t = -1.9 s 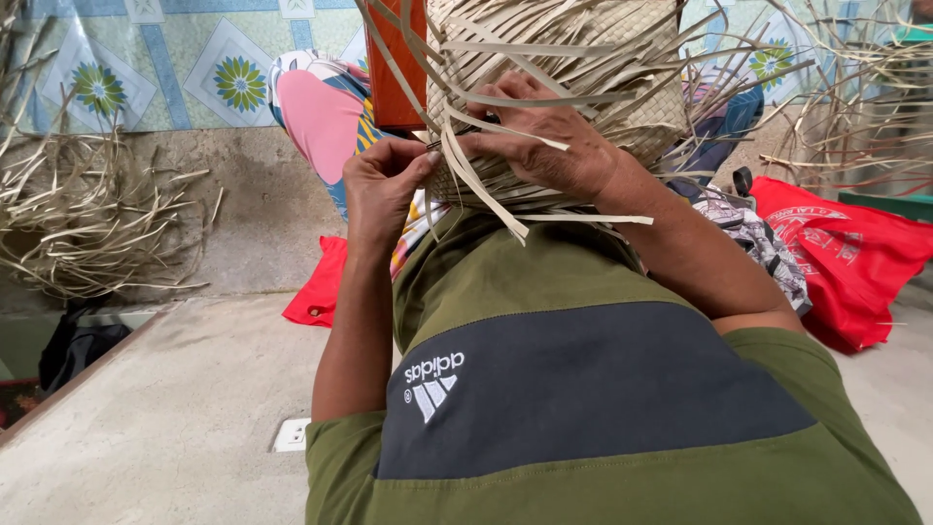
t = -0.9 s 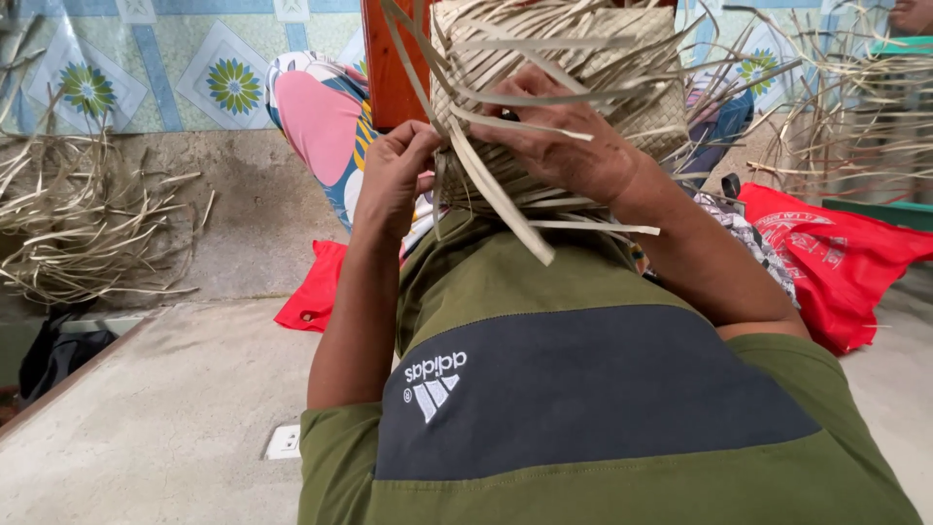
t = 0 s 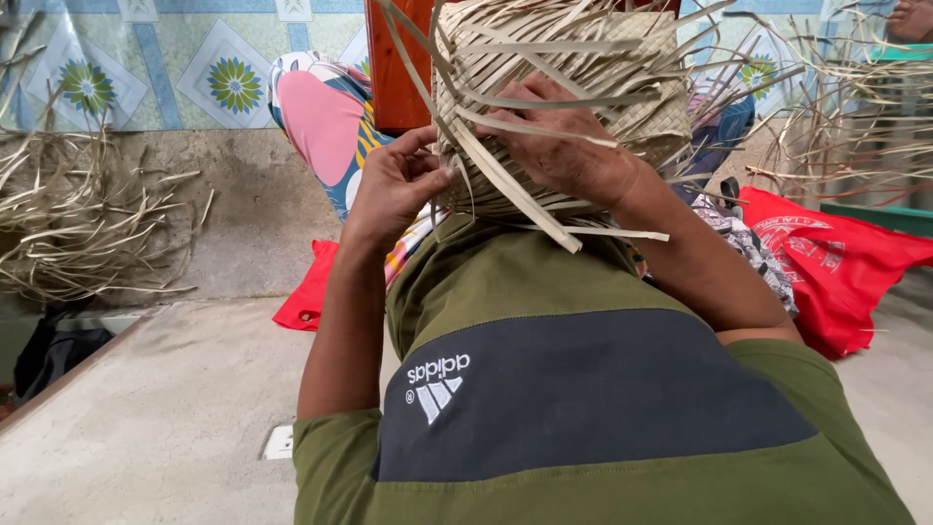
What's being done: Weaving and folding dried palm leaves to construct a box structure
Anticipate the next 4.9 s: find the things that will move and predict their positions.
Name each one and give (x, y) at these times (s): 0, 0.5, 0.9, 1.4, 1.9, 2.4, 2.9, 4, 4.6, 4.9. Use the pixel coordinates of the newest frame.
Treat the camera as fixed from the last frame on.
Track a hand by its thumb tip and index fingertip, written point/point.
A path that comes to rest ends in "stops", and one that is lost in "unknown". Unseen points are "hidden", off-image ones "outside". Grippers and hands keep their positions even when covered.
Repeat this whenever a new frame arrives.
black-handled weaving tool: hidden hidden (545, 106) (616, 72) (694, 33) (718, 21) (727, 102) hidden (527, 110) (540, 103)
left hand: (451, 177)/(445, 138) (448, 140)/(460, 149) (453, 138)/(465, 144) (439, 134)/(453, 147) (444, 138)/(455, 150) (464, 151)/(465, 141) (459, 133)/(464, 144) (470, 147)/(459, 141) (470, 152)/(464, 154) (468, 145)/(467, 121)
right hand: (502, 135)/(478, 128) (524, 136)/(490, 119) (531, 121)/(498, 120) (649, 59)/(624, 52) (706, 47)/(684, 28) (732, 38)/(708, 9) (743, 105)/(733, 83) (511, 120)/(513, 103) (501, 124)/(504, 124) (518, 114)/(513, 102)

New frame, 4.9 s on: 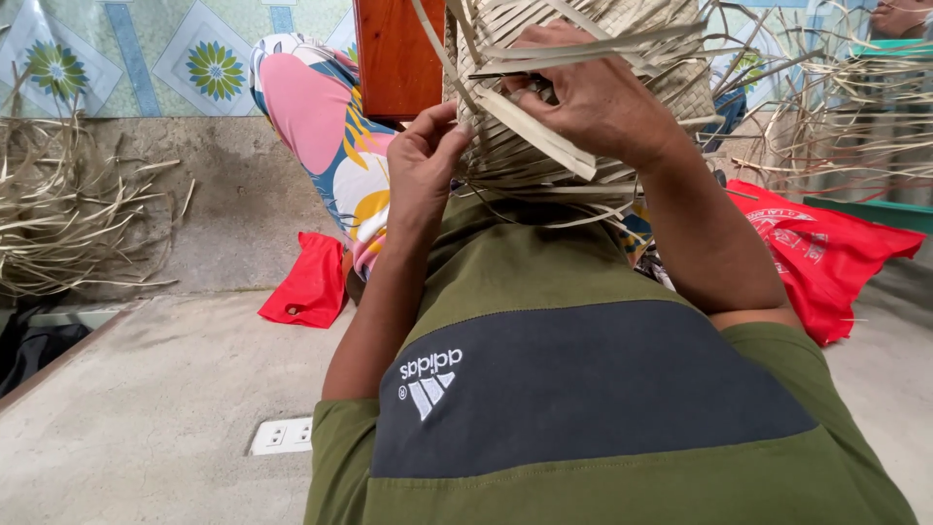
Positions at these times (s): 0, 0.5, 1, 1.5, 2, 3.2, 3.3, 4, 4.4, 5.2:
woven palm leaf box: (580, 82) (569, 90) (572, 88) (562, 85) (553, 85) (554, 91) (558, 92) (576, 87) (570, 95) (559, 85)
black-handled weaving tool: (541, 88) (590, 66) (807, 2) (674, 51) (553, 95) hidden hidden hidden hidden (497, 102)
left hand: (466, 131)/(465, 106) (457, 130)/(463, 138) (455, 133)/(467, 102) (435, 76)/(455, 117) (443, 123)/(448, 115) (451, 123)/(465, 120) (444, 124)/(460, 107) (418, 121)/(416, 112) (327, 101)/(313, 91) (417, 151)/(420, 148)
right hand: (518, 99)/(513, 86) (578, 66)/(583, 65) outside (569, 145)/(561, 138) (536, 99)/(523, 94) (511, 114)/(497, 98) (515, 109)/(500, 95) (508, 114)/(491, 100) (507, 123)/(485, 119) (502, 147)/(464, 137)

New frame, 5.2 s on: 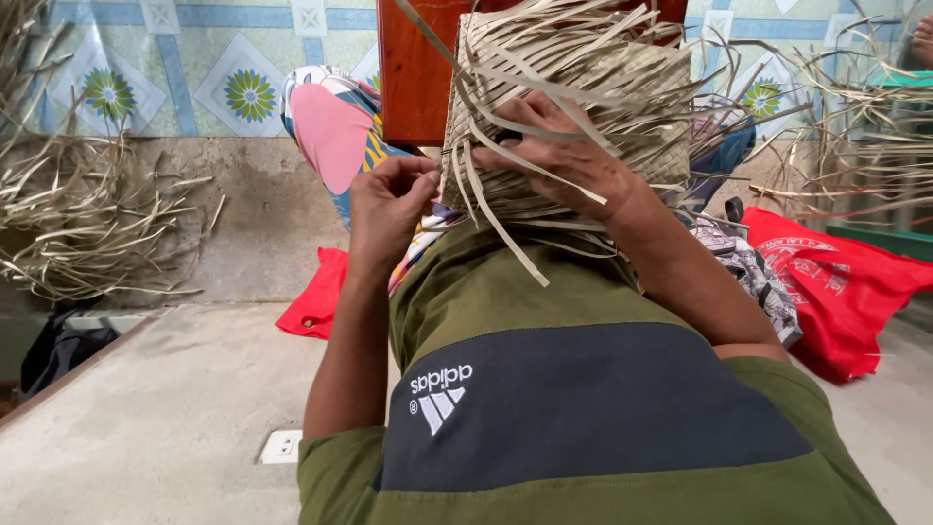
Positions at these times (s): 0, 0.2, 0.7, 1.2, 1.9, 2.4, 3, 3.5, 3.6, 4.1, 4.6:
black-handled weaving tool: (507, 134) (511, 136) (512, 134) hidden hidden hidden hidden (665, 61) (667, 62) (690, 77) (688, 87)
left hand: (432, 176)/(435, 173) (440, 170)/(442, 162) (445, 169)/(444, 160) (459, 158)/(459, 154) (470, 153)/(471, 158) (476, 151)/(476, 160) (458, 187)/(469, 139) (475, 172)/(462, 136) (478, 173)/(466, 137) (485, 153)/(451, 132) (455, 152)/(451, 135)
right hand: (511, 175)/(476, 165) (504, 164)/(475, 160) (510, 156)/(477, 151) (510, 157)/(481, 138) (556, 167)/(534, 142) (567, 176)/(540, 146) (613, 104)/(592, 88) (685, 74)/(658, 51) (687, 76)/(661, 54) (693, 91)/(671, 66) (693, 104)/(675, 83)

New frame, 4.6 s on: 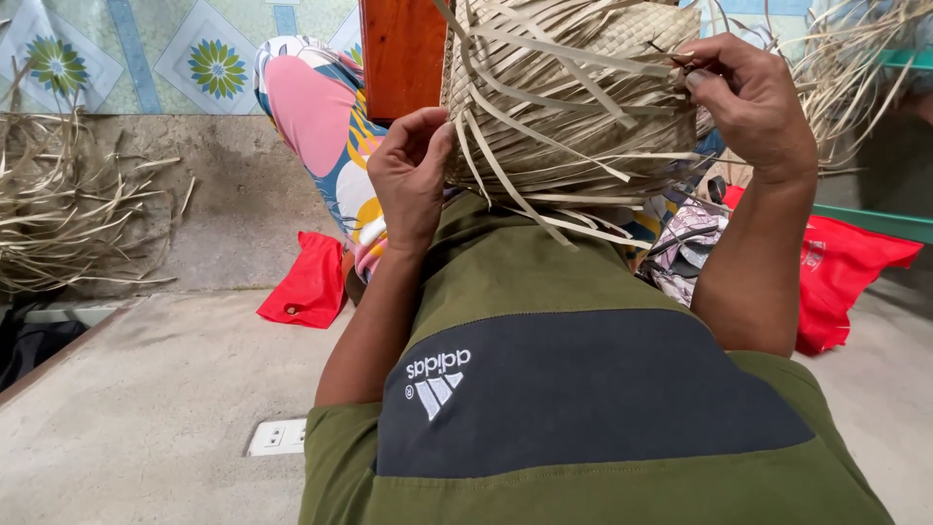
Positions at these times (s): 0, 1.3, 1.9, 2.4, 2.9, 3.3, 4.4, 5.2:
black-handled weaving tool: (691, 64) (692, 68) (691, 68) (690, 67) (688, 65) (685, 69) (688, 89) (770, 70)
left hand: (448, 134)/(443, 116) (442, 114)/(442, 118) (447, 125)/(448, 119) (466, 126)/(468, 120) (377, 128)/(381, 119) (440, 131)/(425, 106) (435, 149)/(432, 152) (485, 133)/(483, 125)
right hand: (696, 83)/(678, 60) (692, 85)/(677, 65) (692, 86)/(676, 64) (690, 83)/(676, 62) (694, 79)/(674, 58) (692, 86)/(672, 65) (668, 98)/(651, 81) (732, 52)/(730, 31)

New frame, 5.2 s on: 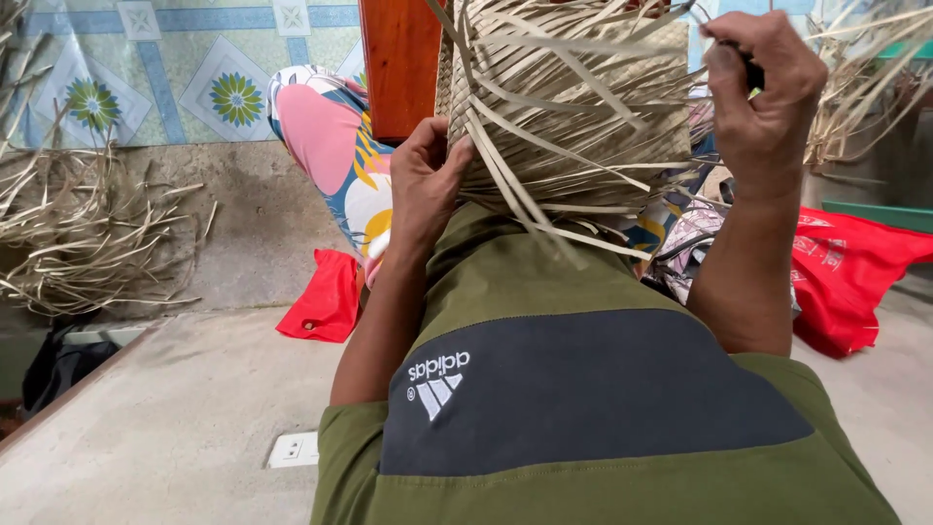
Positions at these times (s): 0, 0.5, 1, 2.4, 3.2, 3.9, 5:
black-handled weaving tool: (746, 67) (674, 134) (576, 184) (617, 62) (531, 96) (530, 83) (552, 102)
left hand: (473, 141)/(471, 134) (451, 110)/(459, 109) (384, 82)/(444, 121) (459, 139)/(455, 124) (460, 134)/(461, 115) (456, 125)/(463, 120) (459, 119)/(458, 109)
right hand: (709, 52)/(704, 31) (652, 146)/(628, 135) (542, 184)/(529, 181) (578, 58)/(581, 46) (503, 95)/(500, 94) (504, 79)/(512, 99) (568, 85)/(562, 86)

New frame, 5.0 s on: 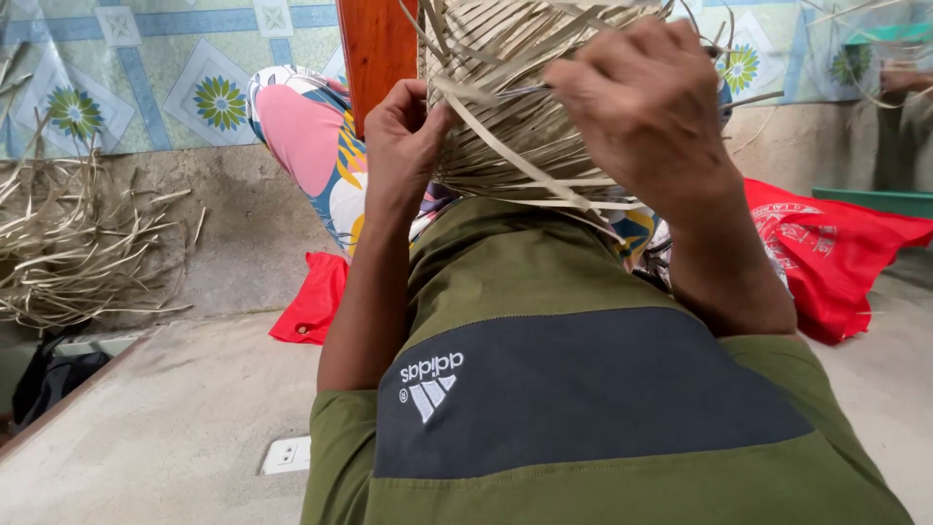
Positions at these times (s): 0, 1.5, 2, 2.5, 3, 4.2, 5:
left hand: (450, 107)/(449, 97) (431, 107)/(446, 125) (435, 103)/(446, 123) (447, 100)/(455, 122) (459, 130)/(466, 126) (430, 134)/(449, 119) (455, 138)/(451, 136)
right hand: (560, 70)/(555, 70) (500, 74)/(502, 73) (530, 56)/(538, 62) (486, 93)/(482, 99) (485, 96)/(481, 94) outside/(894, 6) (499, 118)/(499, 105)

